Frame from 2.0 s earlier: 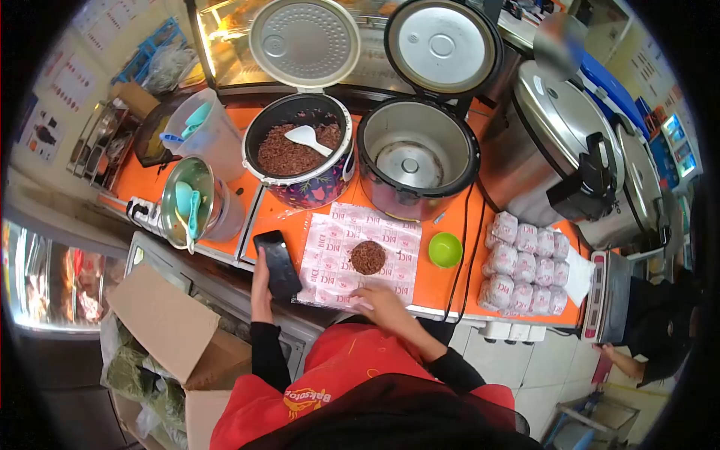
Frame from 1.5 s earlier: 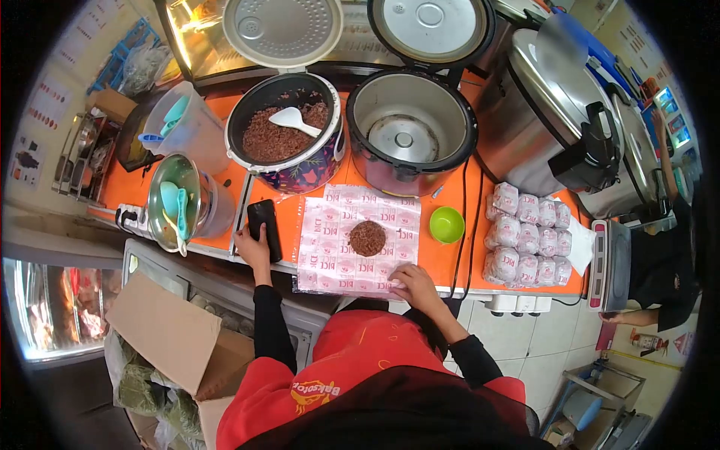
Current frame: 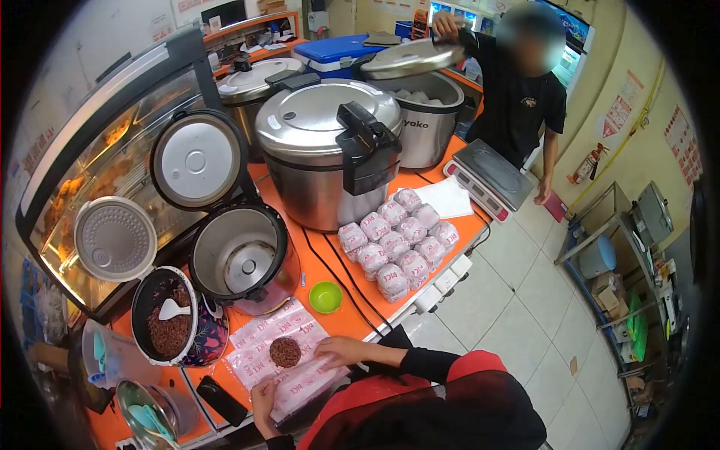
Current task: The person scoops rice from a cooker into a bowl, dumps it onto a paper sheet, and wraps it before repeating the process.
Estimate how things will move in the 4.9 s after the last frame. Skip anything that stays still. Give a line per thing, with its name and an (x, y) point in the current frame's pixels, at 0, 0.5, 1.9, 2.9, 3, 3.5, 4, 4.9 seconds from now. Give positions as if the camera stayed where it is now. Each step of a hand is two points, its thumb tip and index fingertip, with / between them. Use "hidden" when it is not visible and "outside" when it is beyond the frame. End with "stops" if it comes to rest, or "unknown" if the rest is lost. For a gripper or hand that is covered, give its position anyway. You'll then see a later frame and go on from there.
pink printed rice wrapper: (283, 362) (280, 355) (278, 358) (270, 360) (269, 358) (271, 357) (279, 356) (279, 350)
left hand: (280, 385)/(281, 385) (255, 368)/(251, 367) (259, 366)/(255, 361) (310, 373)/(296, 355) (308, 372)/(293, 354) (271, 365)/(255, 362) (280, 374)/(278, 366) (277, 361)/(271, 348)
right hand: (322, 365)/(321, 358) (312, 331)/(316, 328) (283, 328)/(273, 318) (292, 342)/(284, 340) (285, 333)/(279, 330) (307, 355)/(300, 354) (312, 354)/(307, 349) (305, 349)/(293, 335)

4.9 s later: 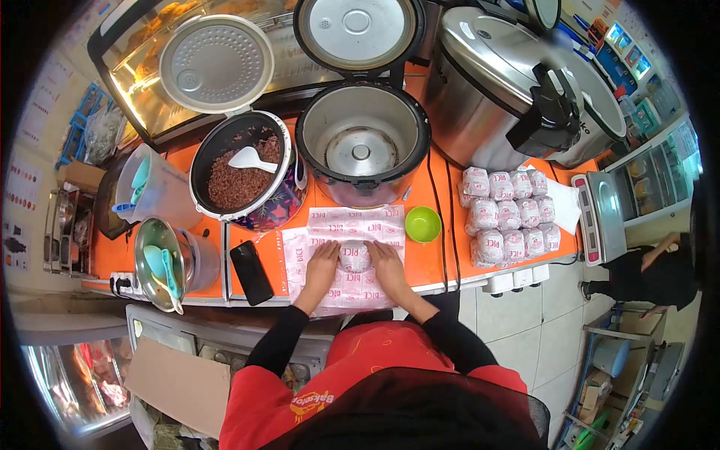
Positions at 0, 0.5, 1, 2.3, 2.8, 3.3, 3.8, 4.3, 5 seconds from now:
small green bowl: (423, 224) (423, 224) (423, 224) (423, 224) (423, 224) (423, 224) (410, 229) (394, 235) (248, 261)
white rice paddle: (251, 160) (251, 160) (251, 160) (251, 160) (251, 160) (251, 160) (251, 160) (251, 160) (227, 154)
pink printed rice wrapper: (353, 256) (359, 260) (402, 254) (490, 178) (490, 178) (490, 178) (490, 178) (490, 178) hidden
left hand: (336, 262)/(338, 246) (369, 267)/(346, 247) (395, 275)/(382, 244) (370, 280)/(361, 252) unknown
right hand: (372, 264)/(368, 245) (363, 281)/(374, 248) (401, 257)/(396, 242) (585, 298)/(571, 305) (584, 366)/(586, 363) (534, 406)/(530, 426) (308, 290)/(305, 271) (406, 259)/(404, 255) (240, 151)/(238, 147)

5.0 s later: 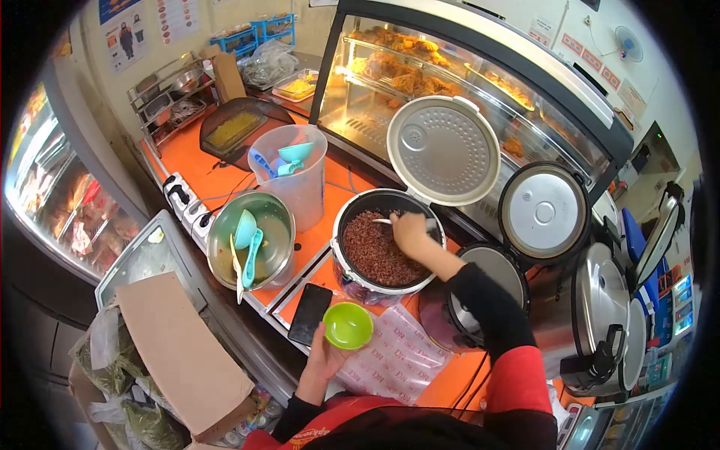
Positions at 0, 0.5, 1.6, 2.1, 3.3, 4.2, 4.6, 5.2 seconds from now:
small green bowl: (348, 326) (379, 311) (374, 311) (371, 308) (384, 227) (345, 293) (348, 292) (344, 280)
white rice paddle: (385, 220) (360, 231) (393, 257) (383, 256) (405, 232) (387, 248) (374, 248) (410, 244)
left hand: (318, 319)/(348, 310) (351, 314)/(384, 297) (353, 317)/(373, 299) (350, 315)/(364, 289) (374, 215)/(378, 215) (319, 289)/(336, 280) (324, 289)/(342, 278) (330, 281)/(337, 267)
right hand: (398, 229)/(396, 222) (376, 237)/(375, 235) (407, 257)/(414, 252) (400, 259)/(398, 258) (436, 248)/(428, 238) (401, 246)/(405, 242) (388, 251)/(385, 246) (423, 243)/(416, 245)

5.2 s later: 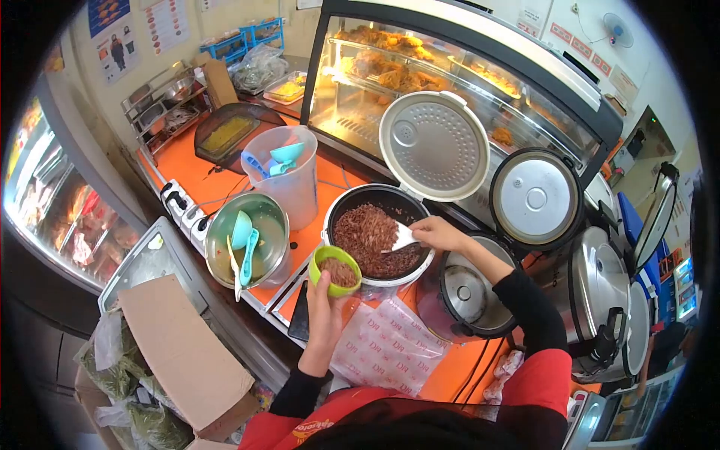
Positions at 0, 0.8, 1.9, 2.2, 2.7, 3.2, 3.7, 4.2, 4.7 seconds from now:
small green bowl: (335, 271) (356, 216) (331, 274) (363, 230) (369, 227) (356, 221) (345, 259) (413, 381) (424, 369)
white rice paddle: (402, 235) (404, 193) (387, 241) (375, 222) (392, 203) (380, 225) (397, 252) stops
round mound of red rice: hidden hidden hidden hidden hidden hidden (347, 257) (415, 381) (419, 366)
left hand: (323, 274)/(330, 261) (333, 203)/(352, 203) (306, 270)/(327, 260) (355, 223)/(354, 217) (351, 215)/(361, 212) (339, 213)/(351, 207) (318, 272)/(336, 248) (375, 371)/(377, 351) (377, 377)/(371, 348)
right hand: (414, 234)/(407, 237) (427, 203)/(432, 207) (404, 239)/(406, 239) (403, 244)/(406, 243) (418, 215)/(422, 221) (401, 237)/(404, 243) (378, 294)/(386, 249) (432, 376)/(413, 368) (418, 370)/(429, 354)

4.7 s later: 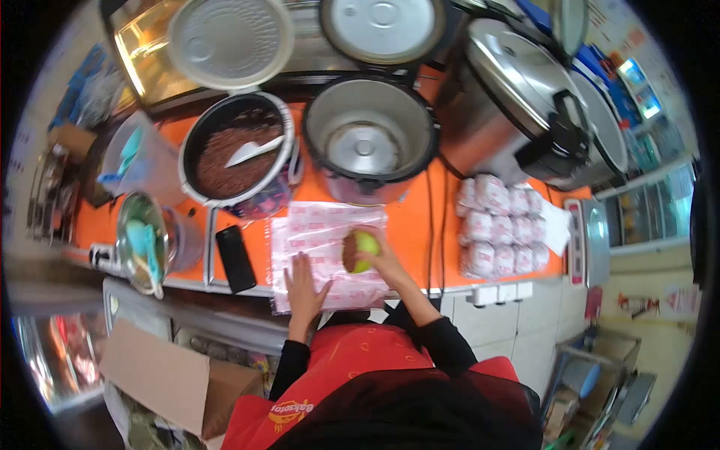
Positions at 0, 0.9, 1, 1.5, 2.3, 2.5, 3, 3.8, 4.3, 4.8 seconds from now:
small green bowl: (360, 250) (424, 234) (424, 232) (380, 255) (335, 262) (328, 263) (330, 264) (420, 225) stops
round mound of red rice: (351, 250) (336, 266) stops
left hand: (331, 282)/(305, 257) (326, 297)/(323, 290) (325, 297)/(323, 291) (307, 267)/(307, 250) (299, 269)/(300, 252) (300, 269)/(299, 251) (300, 270)/(298, 253) (314, 292)/(311, 290) (331, 308)/(323, 295) (317, 292)/(314, 279)
right hand: (355, 254)/(359, 231) (413, 244)/(435, 238) (413, 243)/(434, 240) (378, 275)/(385, 248) (341, 283)/(329, 250) (331, 283)/(323, 248) (330, 283)/(335, 246) (362, 305)/(360, 292) (363, 290)/(368, 286) (367, 294)/(366, 283)

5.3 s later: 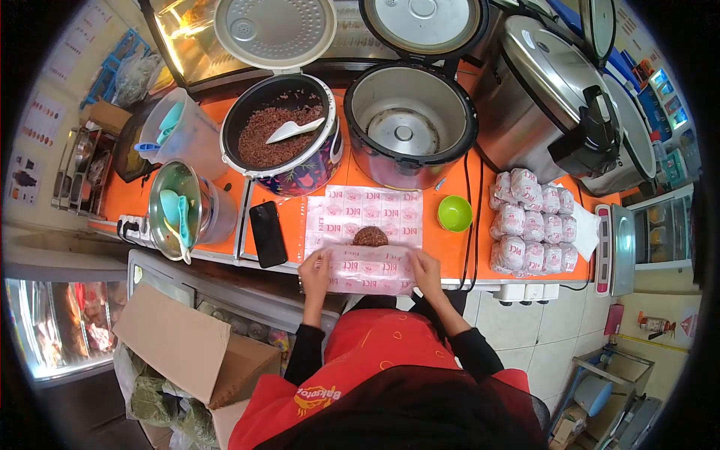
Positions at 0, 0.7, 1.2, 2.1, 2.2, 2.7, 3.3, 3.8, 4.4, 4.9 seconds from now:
pink printed rice wrapper: (367, 247) (368, 248) (369, 244) (369, 241) (366, 240) (367, 242) (370, 233) (368, 245) (389, 228) (489, 222)
left hand: (327, 255)/(327, 251) (348, 249)/(334, 248) (334, 230)/(333, 221) (369, 259)/(367, 241) (354, 249)/(346, 235) (346, 252)/(349, 245) (354, 235)/(353, 216) (367, 262)/(363, 232) (398, 235)/(394, 222) (420, 264)/(408, 233)
right hand: (409, 258)/(409, 257) (401, 239)/(405, 234) (396, 219)/(392, 196) (394, 262)/(387, 254) (396, 263)/(391, 256) (398, 259)/(396, 251) (394, 232)/(394, 218) (390, 262)/(396, 235) (400, 253)/(423, 215) (495, 224)/(508, 215)

